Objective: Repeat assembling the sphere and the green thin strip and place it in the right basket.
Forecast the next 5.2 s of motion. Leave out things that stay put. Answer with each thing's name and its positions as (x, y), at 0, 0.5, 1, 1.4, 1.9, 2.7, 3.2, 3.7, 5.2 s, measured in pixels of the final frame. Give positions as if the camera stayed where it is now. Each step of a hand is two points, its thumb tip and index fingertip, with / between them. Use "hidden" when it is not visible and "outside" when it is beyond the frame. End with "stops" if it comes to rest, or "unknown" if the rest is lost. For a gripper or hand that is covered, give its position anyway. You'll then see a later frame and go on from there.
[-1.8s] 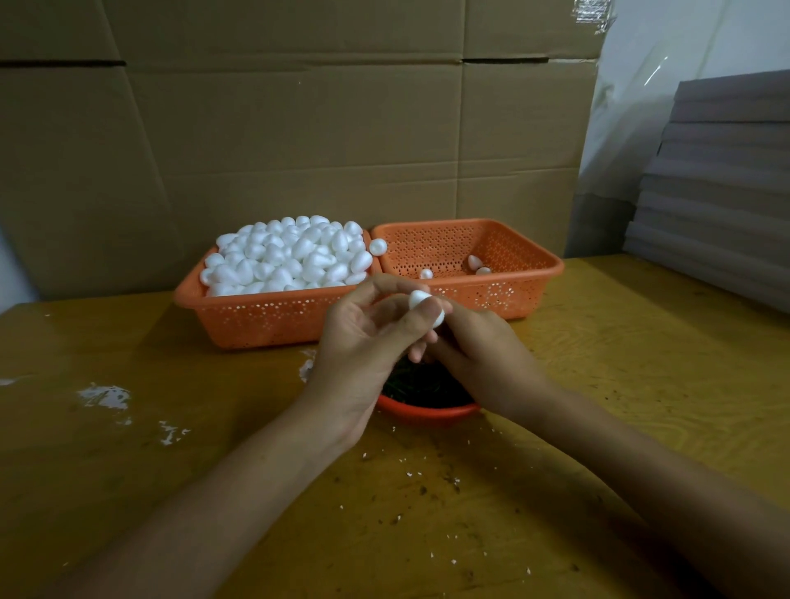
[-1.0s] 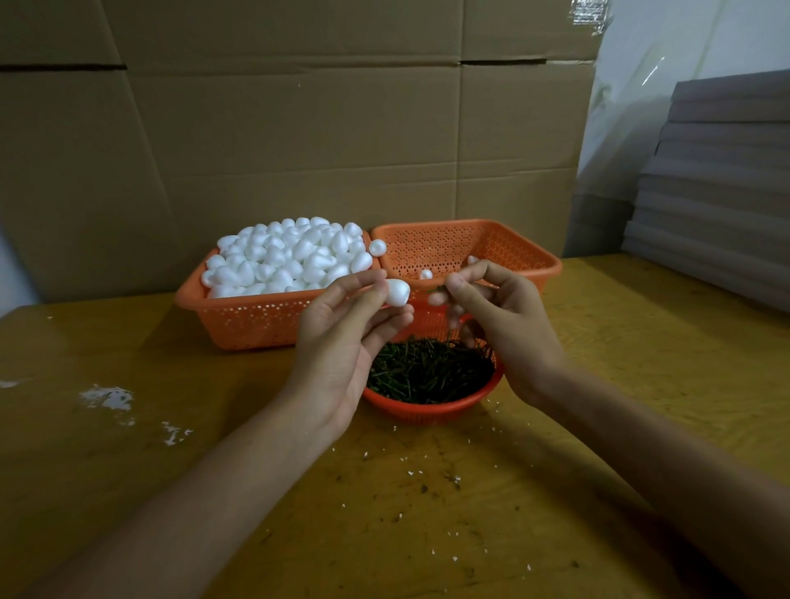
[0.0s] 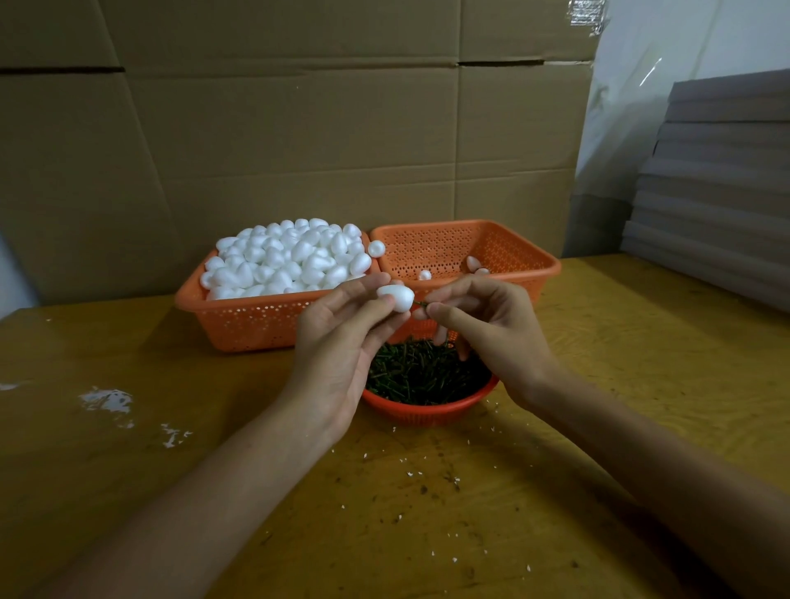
white foam egg: (395, 298) (403, 301) (406, 303) (408, 305) (407, 306) (409, 316) (415, 321) (425, 319) (407, 307)
thin green strip: (420, 304) (421, 311) (421, 316) (422, 319) (422, 321) hidden hidden hidden (421, 322)
left hand: (391, 300)/(389, 282) (396, 305)/(398, 279) (402, 307)/(400, 283) (404, 311)/(403, 284) (403, 311)/(406, 288) (406, 325)/(393, 289) (410, 328)/(403, 297) (428, 326)/(412, 294) (397, 310)/(402, 290)
right hand: (432, 309)/(431, 304) (429, 316)/(440, 310) (429, 318)/(447, 312) (428, 320)/(441, 312) (427, 317)/(431, 302) (426, 324)/(427, 303) (425, 328)/(423, 307) (424, 333)/(421, 310) (427, 322)/(430, 303)

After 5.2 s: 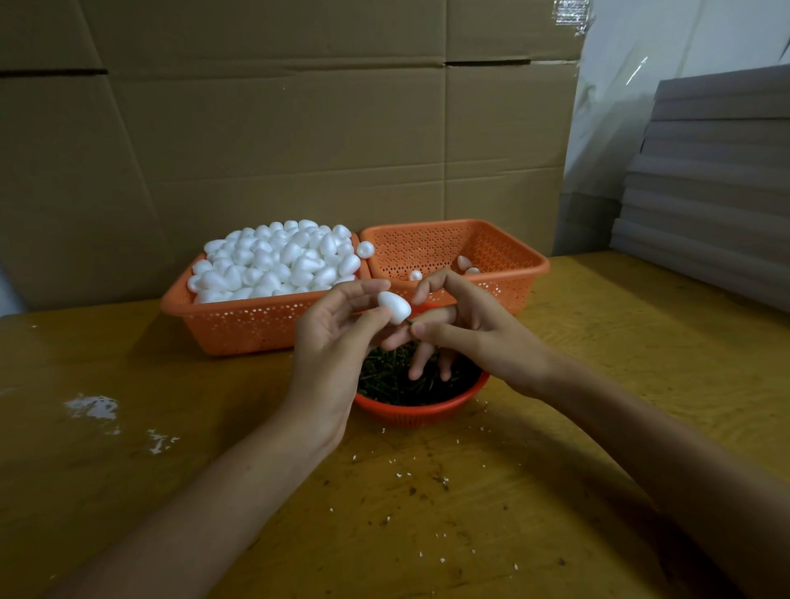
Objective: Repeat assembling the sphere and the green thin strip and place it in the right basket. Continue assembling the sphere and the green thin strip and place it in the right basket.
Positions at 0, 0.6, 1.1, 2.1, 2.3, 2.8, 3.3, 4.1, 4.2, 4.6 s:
white foam egg: (394, 308) (401, 308) (411, 286) (508, 261) hidden hidden hidden hidden hidden hidden
left hand: (384, 311)/(388, 291) (396, 313)/(400, 284) (399, 311)/(378, 260) (455, 408)/(461, 392) (455, 407)/(461, 392) (444, 397)/(446, 397) (306, 261)/(299, 244) (262, 273)/(268, 247) (258, 264)/(264, 235) (340, 278)/(351, 274)
right hand: (414, 323)/(417, 303) (411, 333)/(414, 313) (422, 314)/(423, 304) (519, 259)/(523, 257) (519, 261)/(529, 250) (408, 374)/(400, 381) (395, 375)/(384, 371) (394, 376)/(385, 374) (393, 376)/(384, 372) (401, 378)/(388, 374)

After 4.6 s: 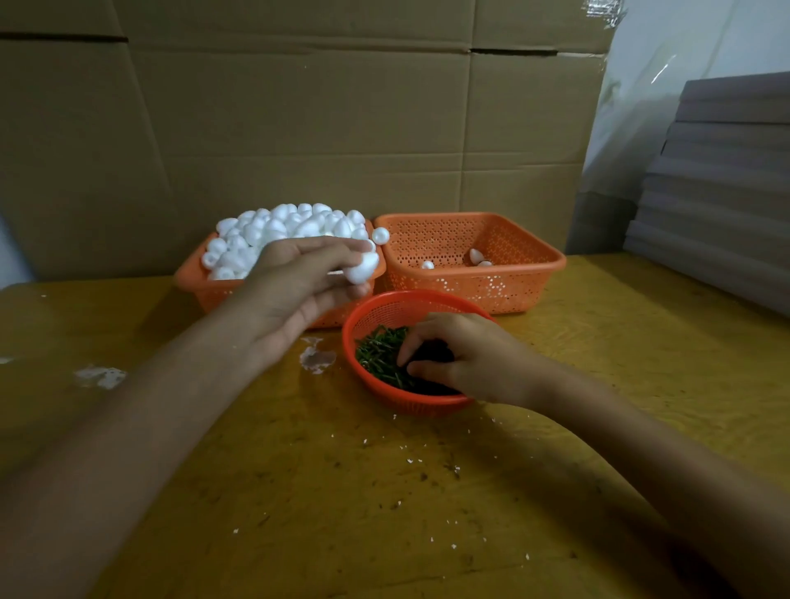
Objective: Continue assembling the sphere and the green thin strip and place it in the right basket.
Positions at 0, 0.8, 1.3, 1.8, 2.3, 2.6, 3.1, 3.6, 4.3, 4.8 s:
white foam egg: (360, 263) (400, 305) (397, 307) (403, 316) (413, 324) (422, 322) (421, 313) stops
left hand: (359, 261)/(371, 258) (394, 301)/(411, 285) (391, 307)/(408, 292) (403, 317)/(419, 307) (421, 336)/(431, 304) (432, 325)/(433, 282) (416, 314)/(430, 278) (412, 315)/(433, 291) (410, 312)/(426, 291) (404, 318)/(413, 302)
right hand: (414, 365)/(401, 361) (408, 356)/(403, 343) (409, 356)/(402, 345) (410, 358)/(405, 339) (410, 359)/(404, 336) (409, 360)/(414, 353) (410, 360)/(414, 352) (409, 359)/(412, 350) stops

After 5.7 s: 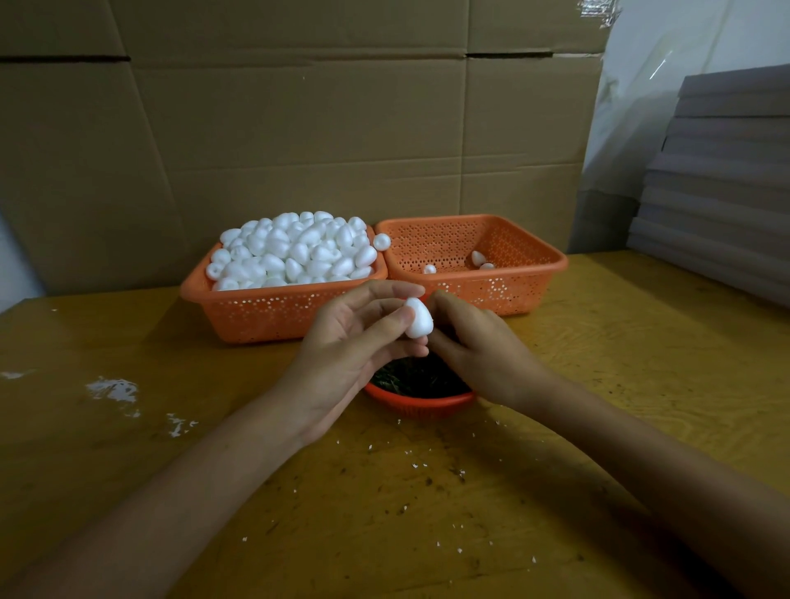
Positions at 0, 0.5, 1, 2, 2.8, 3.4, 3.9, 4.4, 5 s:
white foam egg: (417, 317) (409, 314) (414, 323) (430, 339) (429, 323) (385, 298) (386, 300) (397, 306) (395, 305)
thin green strip: hidden (432, 298) (434, 297) (431, 297) (424, 304) (418, 310) (412, 310) (418, 314) (418, 313)
left hand: (412, 311)/(424, 293) (407, 313)/(415, 292) (420, 339)/(424, 312) (437, 360)/(431, 326) (429, 327)/(436, 299) (380, 294)/(376, 285) (381, 295)/(376, 287) (400, 307)/(387, 294) (395, 301)/(384, 294)
right hand: (419, 328)/(423, 328) (443, 290)/(447, 297) (445, 288)/(448, 294) (445, 289)/(444, 296) (439, 312)/(424, 290) (432, 321)/(418, 310) (428, 316)/(430, 309) (426, 315)/(431, 310) (421, 327)/(423, 316)

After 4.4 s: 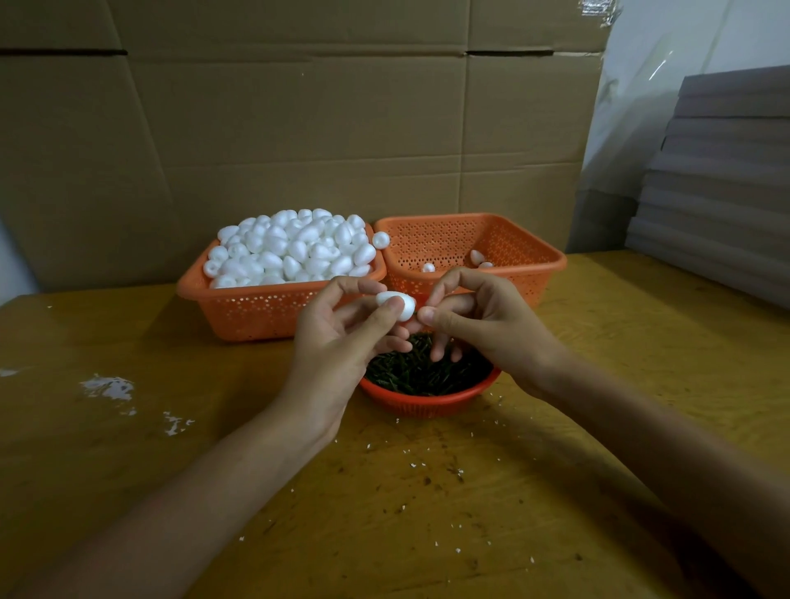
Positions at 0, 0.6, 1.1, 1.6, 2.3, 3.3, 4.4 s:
left hand: (399, 306)/(387, 292) (394, 300)/(384, 292) (401, 308)/(388, 295) (407, 312)/(403, 286) (399, 321)/(407, 300) (400, 302)/(397, 291) (393, 301)/(398, 292)
right hand: (425, 314)/(431, 309) (420, 325)/(422, 315) (422, 322)/(417, 324) (418, 329)/(413, 330) (424, 322)/(417, 323) (423, 326)/(416, 323) (424, 332)/(418, 324)

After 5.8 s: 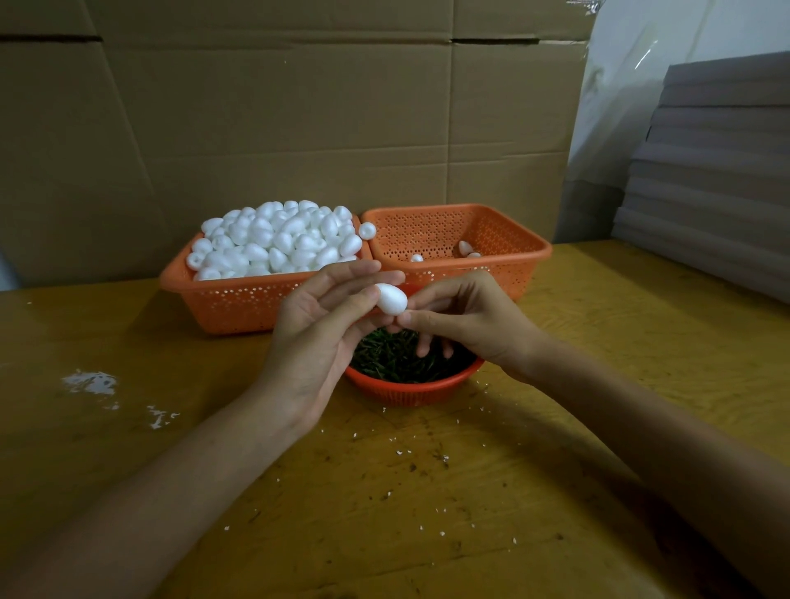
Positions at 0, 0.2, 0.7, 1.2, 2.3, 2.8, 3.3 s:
white foam egg: (390, 299) (395, 305) (397, 310) (400, 284) hidden hidden hidden
left hand: (374, 292)/(379, 269) (385, 312)/(385, 277) (399, 335)/(394, 287) (399, 322)/(383, 271) (439, 390)/(441, 386) (442, 394)/(439, 394) (326, 248)/(322, 221)
right hand: (406, 317)/(397, 315) (403, 325)/(392, 319) (397, 331)/(388, 325) (415, 306)/(402, 310) (396, 321)/(407, 338) (410, 377)/(401, 355) (396, 365)/(403, 353)

